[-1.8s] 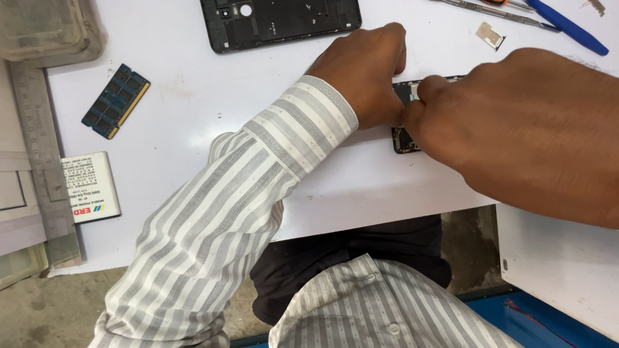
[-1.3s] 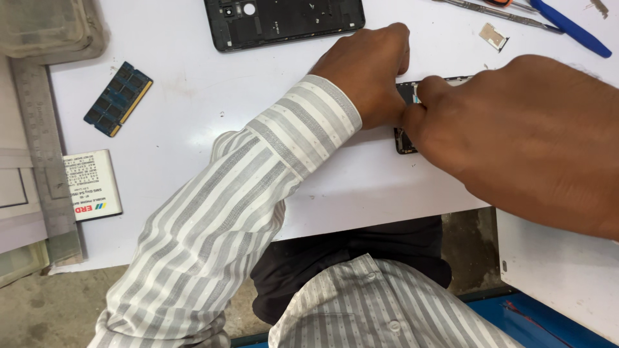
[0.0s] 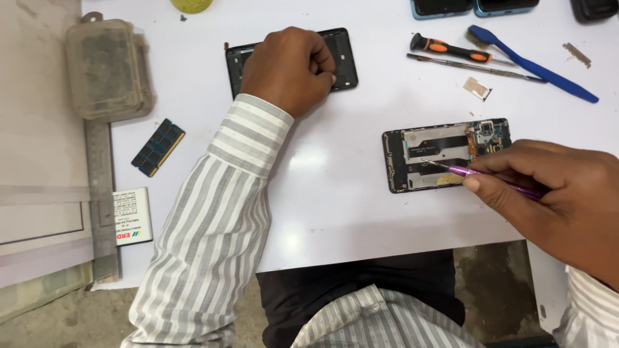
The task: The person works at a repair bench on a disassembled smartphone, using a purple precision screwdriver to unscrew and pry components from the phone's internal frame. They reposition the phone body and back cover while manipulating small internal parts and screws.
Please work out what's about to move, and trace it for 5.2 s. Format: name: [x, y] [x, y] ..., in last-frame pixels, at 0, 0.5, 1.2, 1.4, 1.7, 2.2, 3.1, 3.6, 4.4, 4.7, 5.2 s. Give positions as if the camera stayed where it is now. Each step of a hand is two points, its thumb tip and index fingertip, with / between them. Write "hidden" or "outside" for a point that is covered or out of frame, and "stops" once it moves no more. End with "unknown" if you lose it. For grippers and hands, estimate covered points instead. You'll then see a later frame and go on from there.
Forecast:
purple precision screwdriver: [481, 177] [474, 170] [489, 167] [486, 155] [481, 148] [480, 145] [480, 143] [476, 156] [491, 136] [525, 129] [538, 136]
tiny screw: hidden hidden hidden hidden [425, 112] [423, 111] [425, 110] hidden hidden [437, 119] [451, 128]
left hand: [320, 78]/[323, 73] [350, 54]/[343, 59] [418, 92]/[415, 112] [419, 97]/[416, 116] [421, 97]/[418, 117] [422, 99]/[412, 118] [421, 89]/[419, 107] [432, 126]/[425, 69] [442, 120]/[438, 57] [394, 115]/[416, 54] [378, 132]/[384, 104]
right hand: [467, 180]/[475, 169] [484, 184]/[481, 178] [477, 170]/[481, 152] [472, 158]/[479, 138] [466, 151]/[473, 130] [466, 148]/[470, 128] [467, 145]/[471, 129] [466, 157]/[468, 140] [500, 148]/[494, 139] [543, 138]/[526, 134] [558, 146]/[544, 147]

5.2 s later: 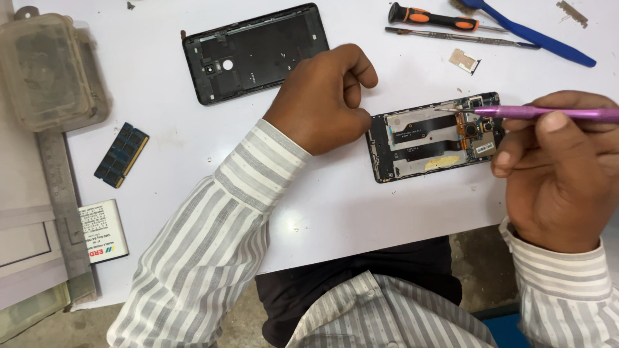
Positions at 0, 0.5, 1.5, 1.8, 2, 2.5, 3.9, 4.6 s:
purple precision screwdriver: [530, 113] [589, 119] [604, 139] [576, 138] [569, 144] [552, 172] [497, 174] [512, 162]
opened smartphone body: [435, 137] [442, 137] [392, 138] [385, 139] [411, 134] [362, 141] [360, 145] [343, 134]
tiny screw: [436, 109] [501, 110] [500, 127] [473, 134] [460, 142] [447, 163] [437, 165] hidden
left hand: [358, 120]/[362, 88] [409, 154]/[410, 89] [348, 180]/[362, 104] [392, 165]/[392, 103] [417, 142]/[415, 98] [434, 151]/[414, 99] [432, 153]/[413, 105] [459, 180]/[457, 159]
right hand: [552, 123]/[538, 125] [610, 130]/[600, 133] [616, 138]/[592, 139] [585, 137]/[565, 137] [572, 145]/[556, 146] [534, 169]/[540, 165] [469, 178]/[481, 166] [454, 163]/[503, 185]

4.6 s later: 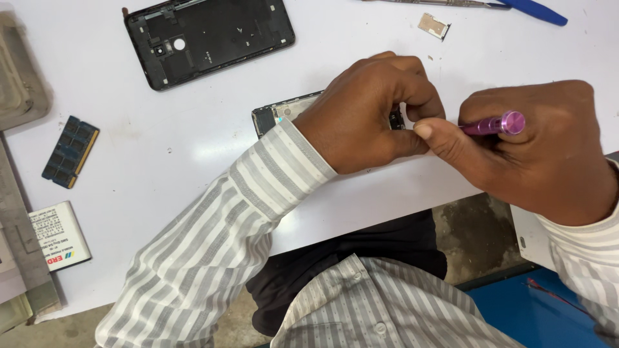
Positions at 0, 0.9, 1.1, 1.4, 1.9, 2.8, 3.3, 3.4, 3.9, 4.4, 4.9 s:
purple precision screwdriver: [484, 127] [420, 137] [424, 136] [414, 137] [410, 140] [408, 140] [470, 37] [480, 19] outside outside outside
opened smartphone body: [309, 111] [336, 130] [336, 131] [338, 133] [361, 120] [362, 121] [333, 126] stops
left hand: [432, 151]/[429, 129] [343, 91]/[345, 58] [347, 97]/[345, 61] [356, 114]/[348, 69] [360, 141]/[355, 82] [358, 141]/[353, 85] [350, 83]/[345, 45] [328, 41]/[325, 13] outside [239, 35]/[241, 32] outside
right hand: [425, 133]/[476, 152] [450, 150]/[491, 135] [442, 133]/[484, 123] [463, 143]/[447, 125] [480, 142]/[466, 131] [466, 148]/[457, 137] [474, 51]/[474, 33] [475, 35]/[476, 13] outside outside outside

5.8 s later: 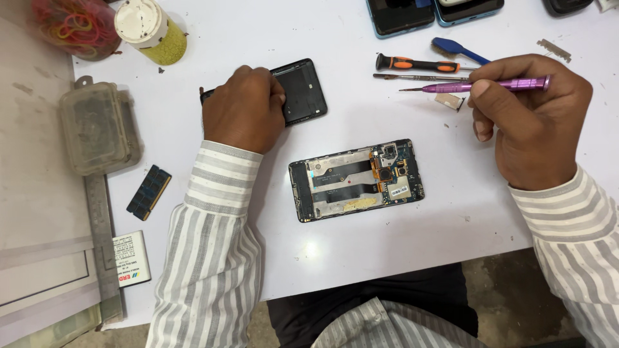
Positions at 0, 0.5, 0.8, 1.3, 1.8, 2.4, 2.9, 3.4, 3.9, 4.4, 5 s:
purple precision screwdriver: [474, 87] [474, 88] [472, 89] [479, 90] [479, 87] [477, 88] [474, 90] [506, 111] [492, 167] [478, 167] [460, 158]
opened smartphone body: [357, 181] [357, 181] [357, 181] [357, 181] [357, 181] [357, 181] [357, 181] [357, 181] [358, 185] [359, 185] [369, 191]
tiny screw: hidden hidden hidden hidden [384, 115] [382, 117] [386, 121] [407, 139] [413, 173] [412, 172] hidden
left hand: [275, 97]/[272, 100] [267, 96]/[264, 87] [269, 84]/[257, 69] [371, 101]/[359, 71] [374, 111]/[363, 83] [375, 112]/[361, 83] [377, 116]/[361, 86] [373, 109]/[364, 83] [376, 161]/[368, 131] [377, 165]/[366, 133] [406, 175]/[405, 148]
right hand: [479, 84]/[475, 84] [478, 84]/[475, 83] [484, 76]/[479, 86] [492, 83]/[482, 91] [497, 77]/[481, 90] [491, 78]/[476, 91] [481, 81]/[467, 95] [515, 99]/[513, 111] [477, 166]/[489, 157] [457, 168]/[473, 160] [432, 165]/[462, 166]

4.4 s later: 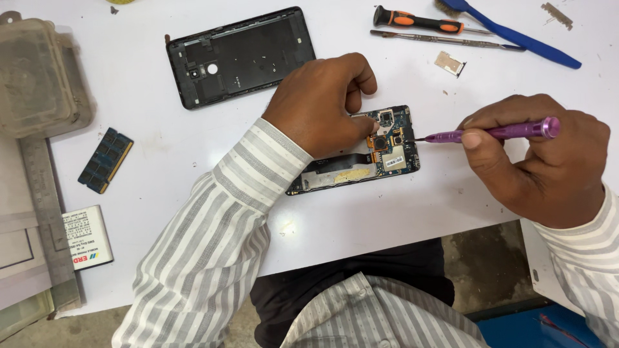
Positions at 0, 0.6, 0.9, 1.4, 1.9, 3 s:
purple precision screwdriver: [486, 134] [468, 124] [466, 115] [448, 116] [420, 136] hidden
opened smartphone body: [351, 156] [364, 162] [350, 150] [366, 162] [362, 158] [369, 152]
left hand: [372, 133]/[362, 97] [406, 143]/[408, 113] [434, 150]/[431, 128] [385, 140]/[394, 93] [370, 149]/[372, 111] [379, 155]/[377, 111]
right hand: [464, 135]/[480, 128] [437, 132]/[468, 134] [428, 136]/[460, 131] [465, 126]/[469, 106] [444, 130]/[459, 117] [463, 142]/[456, 130]

